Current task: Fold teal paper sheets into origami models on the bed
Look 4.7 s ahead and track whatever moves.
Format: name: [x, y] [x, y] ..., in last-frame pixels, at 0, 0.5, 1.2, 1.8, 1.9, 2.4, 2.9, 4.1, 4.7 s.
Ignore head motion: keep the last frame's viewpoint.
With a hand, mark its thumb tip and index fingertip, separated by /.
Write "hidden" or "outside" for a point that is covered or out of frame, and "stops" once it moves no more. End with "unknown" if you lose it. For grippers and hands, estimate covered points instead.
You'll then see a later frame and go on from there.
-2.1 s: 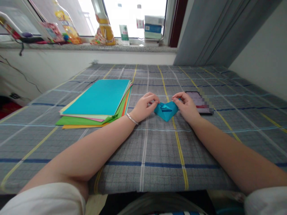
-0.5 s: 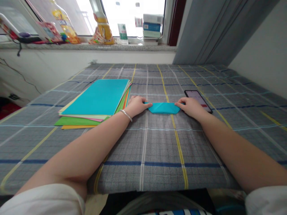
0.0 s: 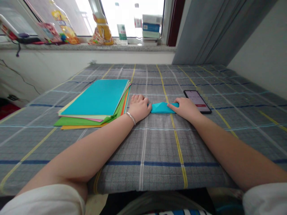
left hand: [151, 104]/[147, 104] [161, 110]/[159, 102] [161, 111]/[159, 111] [156, 102]/[157, 105] [157, 104]/[156, 107] [156, 103]/[152, 105] [152, 102]/[149, 103] [161, 107]/[161, 100] [157, 108]/[156, 101]
right hand: [168, 104]/[174, 105] [166, 108]/[168, 106] [165, 110]/[167, 111] [165, 111]/[165, 113] [164, 111]/[166, 113] [171, 105]/[171, 105] [169, 103]/[171, 107] [162, 108]/[159, 99] [166, 109]/[162, 102]

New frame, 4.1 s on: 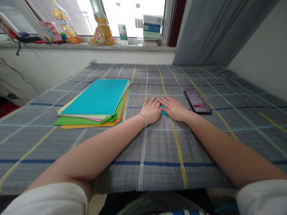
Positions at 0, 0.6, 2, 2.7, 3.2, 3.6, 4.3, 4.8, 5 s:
teal origami boat: [162, 110] [162, 110] [164, 104] [165, 95] [165, 92] [166, 94] [169, 105] [163, 105] [164, 104]
left hand: [161, 107]/[161, 100] [157, 108]/[156, 101] [156, 110]/[159, 108] [161, 100]/[162, 102] [157, 93]/[158, 102] [160, 99]/[164, 102] [160, 108]/[161, 109] unknown
right hand: [162, 109]/[159, 100] [166, 109]/[162, 102] [172, 110]/[170, 110] [172, 102]/[170, 102] [175, 97]/[172, 101] [175, 97]/[171, 101] [179, 97]/[170, 97] [170, 107]/[172, 105] [170, 105]/[171, 102]

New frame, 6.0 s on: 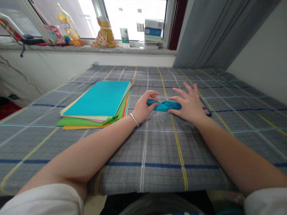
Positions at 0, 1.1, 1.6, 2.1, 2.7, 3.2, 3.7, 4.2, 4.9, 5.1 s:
teal origami boat: [164, 106] [165, 112] [164, 111] [164, 104] [160, 102] [157, 102] [170, 95] [178, 91] stops
left hand: [156, 104]/[157, 95] [161, 113]/[157, 113] [153, 110]/[152, 112] [142, 101]/[149, 100] [141, 101]/[145, 100] [143, 101]/[147, 86] [148, 105]/[149, 93] [152, 108]/[153, 104] [152, 108]/[153, 103] [150, 107]/[151, 101]
right hand: [169, 110]/[169, 102] [164, 113]/[167, 112] [170, 113]/[172, 113] [179, 108]/[174, 108] [174, 108]/[174, 110] [172, 111]/[169, 105] [178, 99]/[179, 100] [184, 96]/[185, 94] [178, 98]/[180, 92] [168, 108]/[165, 104]

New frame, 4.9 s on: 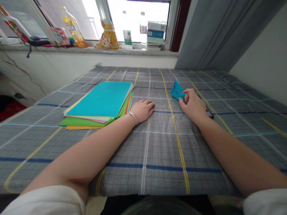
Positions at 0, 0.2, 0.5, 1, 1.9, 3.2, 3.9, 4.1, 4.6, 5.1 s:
teal paper sheet: [104, 99] [104, 99] [104, 99] [104, 99] [105, 99] [107, 100] [108, 100] [122, 102] [142, 109] [155, 114]
left hand: [154, 109]/[155, 105] [152, 108]/[153, 103] [135, 100]/[130, 96] [124, 103]/[119, 102] [120, 99]/[117, 100] [129, 106]/[125, 105] [124, 101]/[121, 102] [137, 100]/[133, 104] [161, 111]/[158, 116] [150, 110]/[149, 102]
right hand: [180, 100]/[182, 94] [169, 110]/[167, 105] [168, 113]/[165, 108] [168, 113]/[165, 107] [168, 113]/[165, 108] [168, 113]/[165, 108] [168, 113]/[165, 108] [168, 113]/[165, 108] [164, 115]/[160, 109] [174, 115]/[171, 116]

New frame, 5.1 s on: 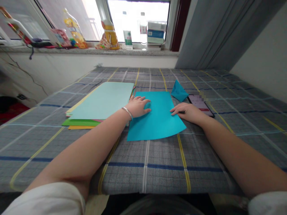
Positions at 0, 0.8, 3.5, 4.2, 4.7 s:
teal paper sheet: [155, 113] [161, 117] [162, 111] stops
left hand: [150, 110]/[149, 102] [144, 105]/[141, 92] unknown
right hand: [175, 114]/[172, 116] [177, 126]/[172, 124] [177, 105]/[180, 107] [180, 103]/[180, 94] [179, 102]/[180, 95]

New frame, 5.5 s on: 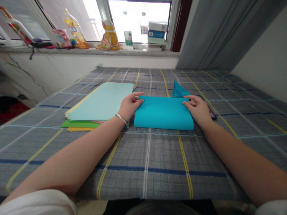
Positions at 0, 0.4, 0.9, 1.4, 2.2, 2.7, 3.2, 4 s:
left hand: [144, 101]/[144, 95] [144, 101]/[144, 96] [144, 103]/[144, 101] [144, 104]/[144, 102] [150, 105]/[154, 105] [157, 109]/[155, 107] [162, 114]/[156, 103] [166, 118]/[163, 106]
right hand: [183, 102]/[183, 98] [183, 102]/[182, 98] [178, 105]/[177, 103] stops

